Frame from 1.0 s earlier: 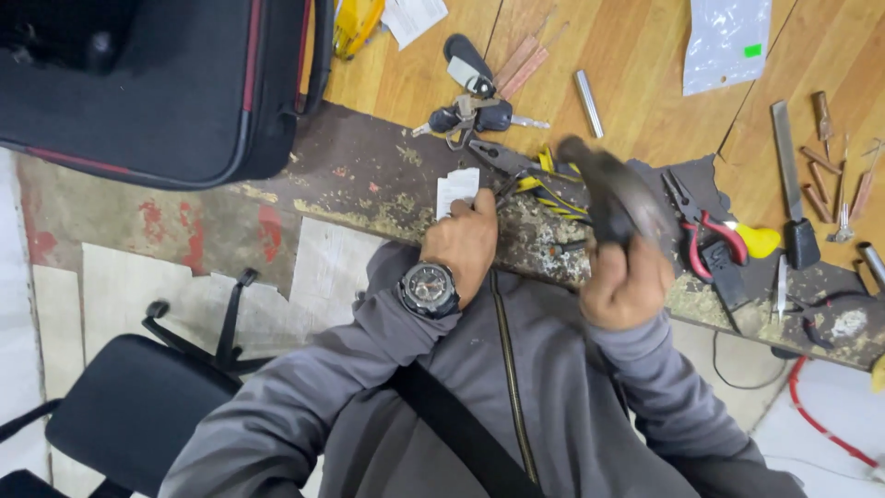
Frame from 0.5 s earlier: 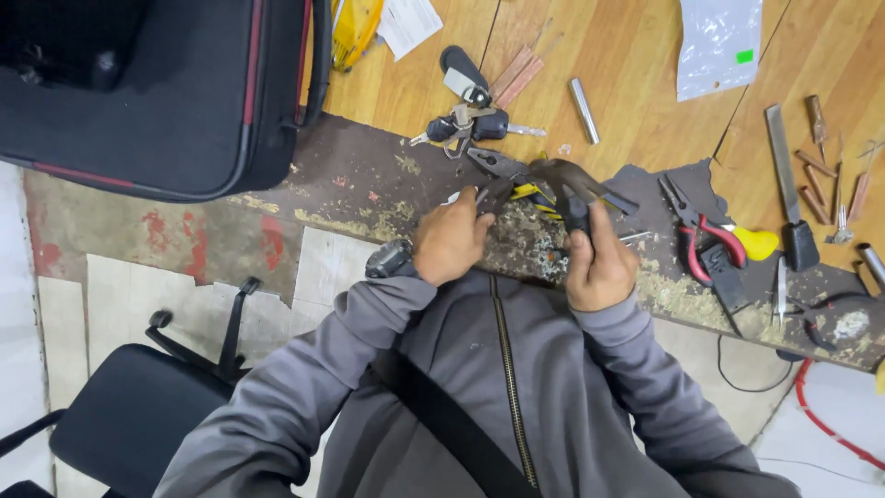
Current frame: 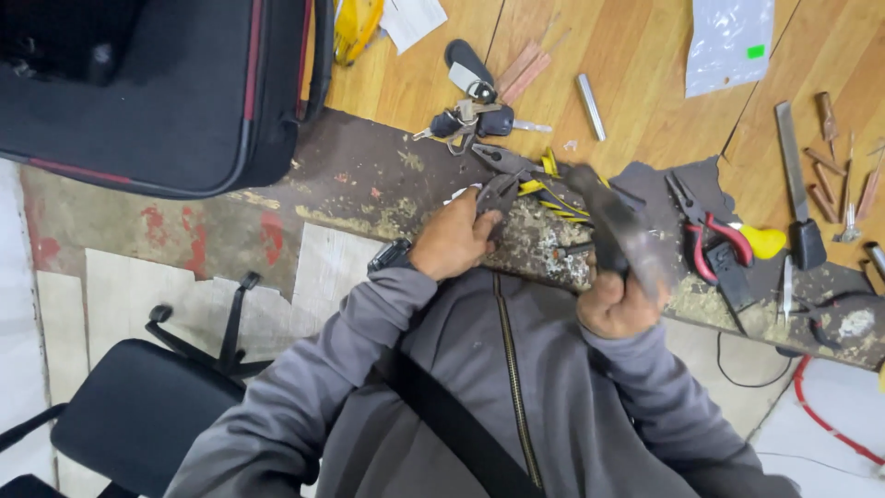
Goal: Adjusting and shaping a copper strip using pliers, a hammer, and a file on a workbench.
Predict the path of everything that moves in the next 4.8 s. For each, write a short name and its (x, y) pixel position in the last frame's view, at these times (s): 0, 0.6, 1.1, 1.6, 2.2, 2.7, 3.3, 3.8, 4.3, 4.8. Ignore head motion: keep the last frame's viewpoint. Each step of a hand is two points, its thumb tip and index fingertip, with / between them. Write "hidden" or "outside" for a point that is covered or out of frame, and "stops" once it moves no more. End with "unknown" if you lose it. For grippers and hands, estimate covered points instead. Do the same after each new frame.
claw hammer with black handle: (615, 235) (574, 205) (546, 185) (640, 163) (667, 151) stops
grey locking pliers: (495, 198) (486, 189) (489, 183) (490, 188) (571, 203) (573, 206) (565, 207) (560, 204) (540, 207) (401, 161)
left hand: (490, 209)/(481, 201) (468, 210)/(469, 187) (474, 214)/(471, 199) (480, 205)/(478, 184) (598, 231)/(589, 208) (589, 272)/(569, 243) (597, 276)/(573, 244) (607, 278)/(587, 249) (554, 263)/(534, 265) (405, 227)/(384, 222)
right hand: (586, 244)/(609, 216) (587, 230)/(598, 192) (570, 226)/(574, 194) (639, 194)/(663, 151) (579, 241)/(577, 221) (568, 243)/(565, 224) (566, 241)/(562, 224) (565, 237)/(561, 218) (581, 245)/(569, 244) (590, 149)/(597, 153)

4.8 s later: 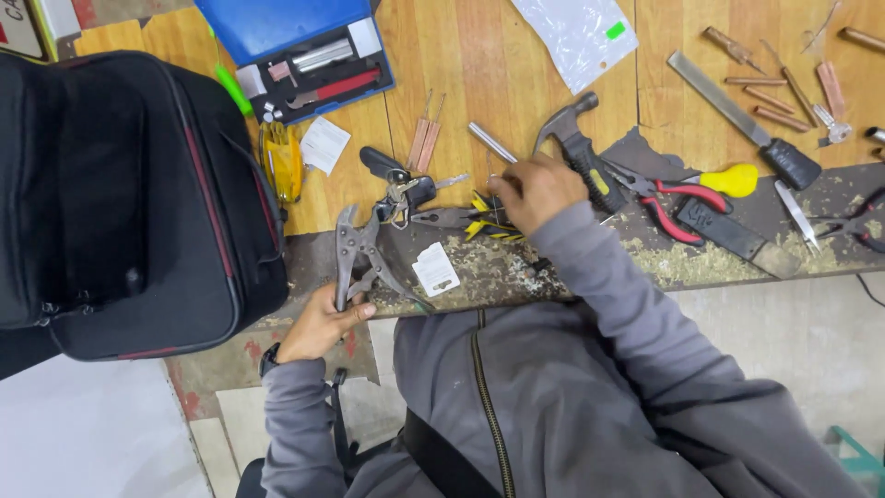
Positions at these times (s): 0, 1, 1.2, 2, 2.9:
thin metal strip: hidden hidden (742, 226) (739, 182) hidden
left hand: (374, 306)/(357, 309) (563, 218)/(566, 208) (765, 218)/(784, 202) (723, 191)/(734, 177) (593, 268)/(591, 248)
right hand: (492, 183)/(508, 180) (721, 217)/(707, 208) (734, 244)/(720, 242) (776, 193)/(768, 173) (836, 129)/(829, 117)

